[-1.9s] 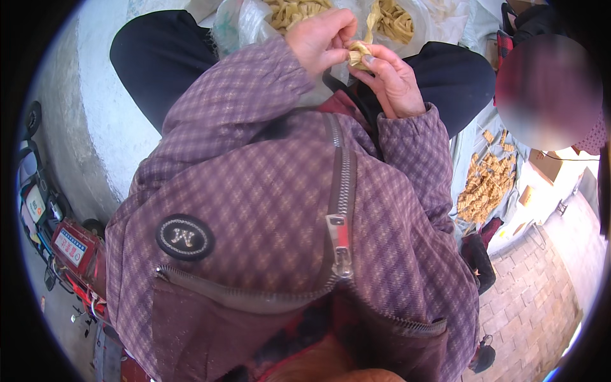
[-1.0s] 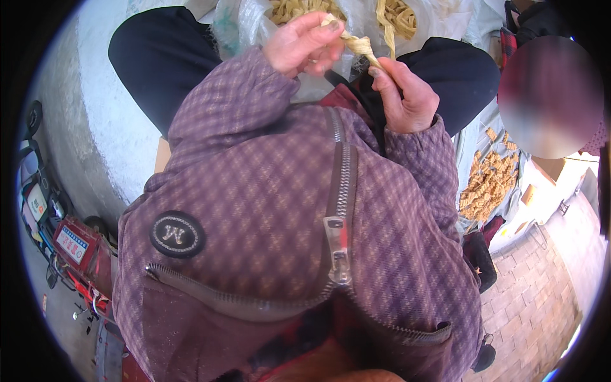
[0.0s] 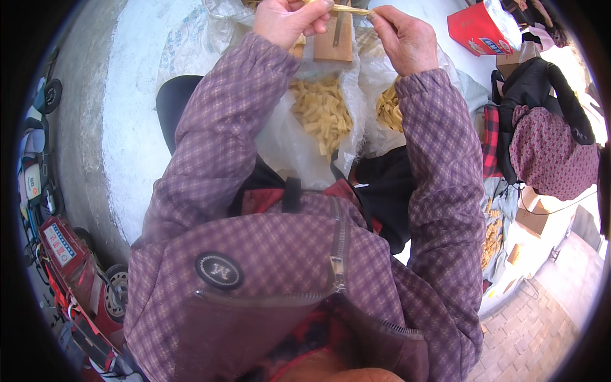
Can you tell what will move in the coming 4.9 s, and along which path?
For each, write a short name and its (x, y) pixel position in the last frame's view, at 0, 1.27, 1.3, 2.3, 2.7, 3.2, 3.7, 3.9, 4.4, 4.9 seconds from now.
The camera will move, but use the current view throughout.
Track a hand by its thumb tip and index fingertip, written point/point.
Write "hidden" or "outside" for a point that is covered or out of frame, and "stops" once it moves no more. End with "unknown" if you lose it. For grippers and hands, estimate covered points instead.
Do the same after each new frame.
long yellow tofu skin strip: (347, 10) (371, 147) (372, 146) (359, 151) (365, 153) (362, 143) (351, 149) (356, 149) (349, 171) (350, 12)
left hand: (324, 4)/(322, 5) (359, 155)/(368, 148) (355, 152)/(366, 144) (350, 144)/(358, 135) (352, 136)/(344, 143) (360, 151)/(355, 158) (334, 124)/(325, 145) (346, 139)/(347, 148) (346, 159)/(348, 159) (326, 5)/(325, 7)
right hand: (373, 19)/(374, 15) (371, 153)/(369, 150) (372, 153)/(367, 151) (371, 151)/(360, 143) (365, 159)/(360, 149) (363, 153)/(355, 145) (368, 174)/(366, 167) (371, 172)/(371, 163) (363, 192)/(361, 186) (369, 21)/(368, 12)

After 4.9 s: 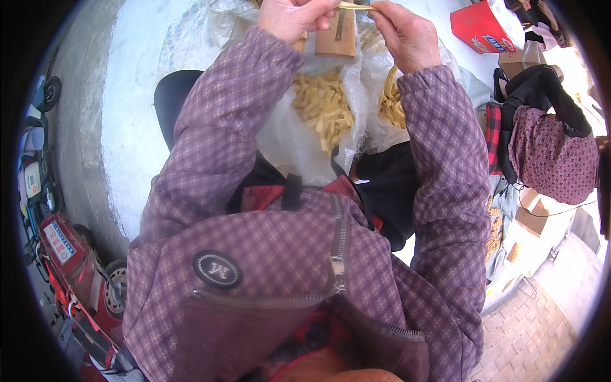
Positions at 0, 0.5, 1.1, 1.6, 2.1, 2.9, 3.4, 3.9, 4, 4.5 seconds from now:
long yellow tofu skin strip: (353, 7) (388, 66) (379, 147) (361, 157) (363, 145) (360, 144) (349, 146) (356, 145) (361, 106) (374, 33)
left hand: outside/(328, 2) (340, 78)/(333, 74) (374, 157)/(378, 162) (353, 143)/(371, 143) (353, 141)/(364, 135) (350, 125)/(338, 144) (361, 162)/(365, 152) (349, 137)/(350, 134) (343, 91)/(344, 89) (308, 23)/(308, 20)
right hand: (372, 16)/(371, 7) (383, 81)/(378, 71) (382, 149)/(385, 140) (370, 152)/(357, 152) (369, 152)/(365, 141) (371, 162)/(366, 154) (364, 170)/(361, 164) (369, 162)/(366, 153) (380, 126)/(378, 114) (382, 40)/(381, 35)

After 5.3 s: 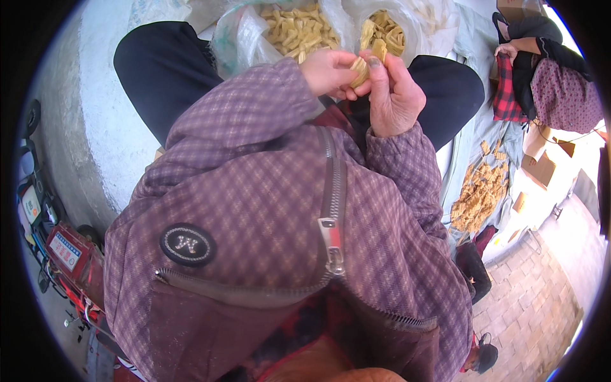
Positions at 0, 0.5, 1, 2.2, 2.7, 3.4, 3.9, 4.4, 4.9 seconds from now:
long yellow tofu skin strip: (366, 65) (348, 78) (350, 62) (339, 59) (332, 66) (322, 67) (327, 43) (339, 55) (336, 59)
left hand: (355, 76)/(365, 75) (344, 78)/(369, 62) (340, 63)/(351, 56) (338, 75)/(329, 62) (306, 37)/(286, 65) (313, 48)/(315, 47) outside/(253, 6) outside/(255, 11) (348, 71)/(349, 74)
right hand: (373, 65)/(369, 56) (360, 68)/(342, 74) (356, 69)/(351, 59) (342, 56)/(333, 52) (357, 92)/(351, 85) (340, 86)/(333, 83) (361, 67)/(348, 74) (372, 105)/(366, 107) (352, 98)/(354, 85)

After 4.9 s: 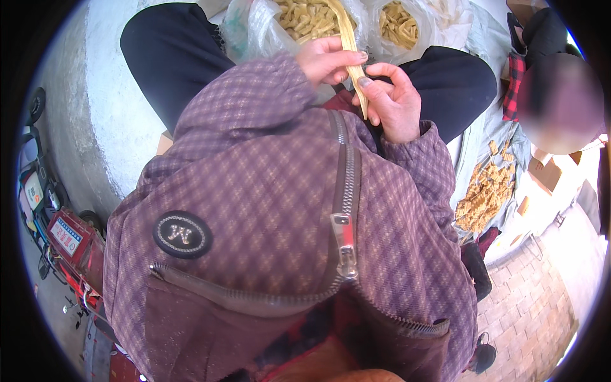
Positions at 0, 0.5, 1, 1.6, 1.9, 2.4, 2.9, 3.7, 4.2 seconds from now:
long yellow tofu skin strip: (349, 44) (354, 53) (352, 55) (353, 54) (358, 62) (347, 53) (350, 55) (347, 49) (335, 56)
left hand: (361, 56)/(362, 60) (361, 70)/(361, 77) (347, 71)/(353, 75) (357, 72)/(362, 75) (339, 57)/(361, 45) (340, 54)/(352, 43) (335, 50)/(338, 44) (332, 28)/(318, 45) (354, 72)/(359, 61)
right hand: (366, 82)/(368, 71) (362, 63)/(362, 51) (353, 65)/(356, 59) (359, 62)/(360, 54) (365, 64)/(356, 61) (351, 59)/(349, 52) (360, 59)/(348, 53) (358, 73)/(355, 69) (355, 79)/(349, 74)

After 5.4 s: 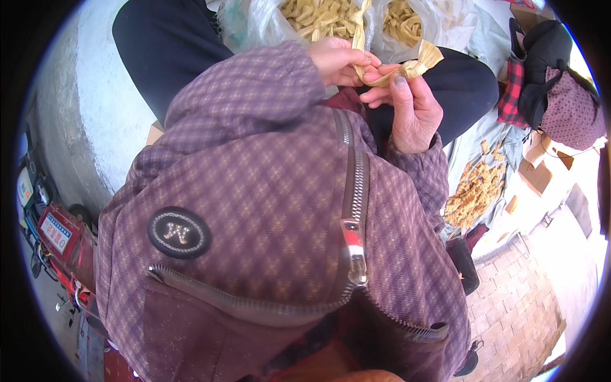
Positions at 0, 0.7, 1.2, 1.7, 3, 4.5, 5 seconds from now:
long yellow tofu skin strip: (382, 76) (362, 68) (367, 54) (366, 58) (359, 63) outside hidden
left hand: (371, 54)/(379, 64) (341, 57)/(380, 51) (359, 48)/(368, 38) (355, 53)/(373, 45) (337, 40)/(339, 48) outside outside
right hand: (399, 75)/(382, 65) (373, 66)/(363, 66) (373, 64)/(371, 57) (379, 66)/(368, 53) (368, 89)/(377, 82) outside unknown

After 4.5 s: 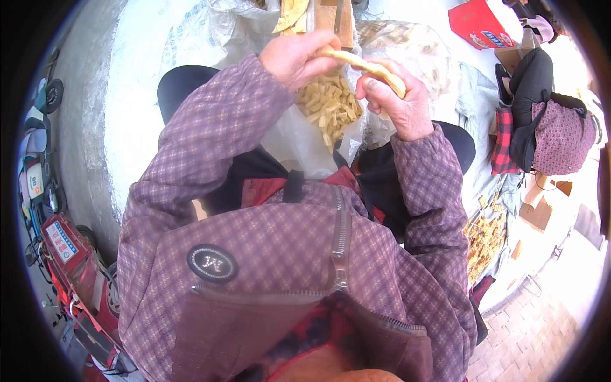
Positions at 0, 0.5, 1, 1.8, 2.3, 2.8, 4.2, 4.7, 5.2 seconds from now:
long yellow tofu skin strip: (361, 62) outside (363, 26) (332, 2) (334, 54) hidden hidden hidden hidden
long yellow tofu skin strip: hidden hidden hidden hidden hidden hidden (365, 93) (415, 74) (368, 134)
left hand: (334, 64)/(337, 50) (329, 7)/outside (317, 22)/(319, 14) (315, 5)/outside (317, 62)/(327, 47) (317, 85)/(319, 81) (369, 108)/(377, 116) (373, 83)/(390, 104) (368, 146)/(372, 142)
right hand: (370, 77)/(359, 69) (369, 0)/(360, 5) (355, 31)/(351, 33) (362, 9)/(360, 6) (363, 59)/(360, 52) (391, 101)/(399, 100) (386, 108)/(388, 89) (410, 81)/(412, 66) (371, 135)/(374, 134)

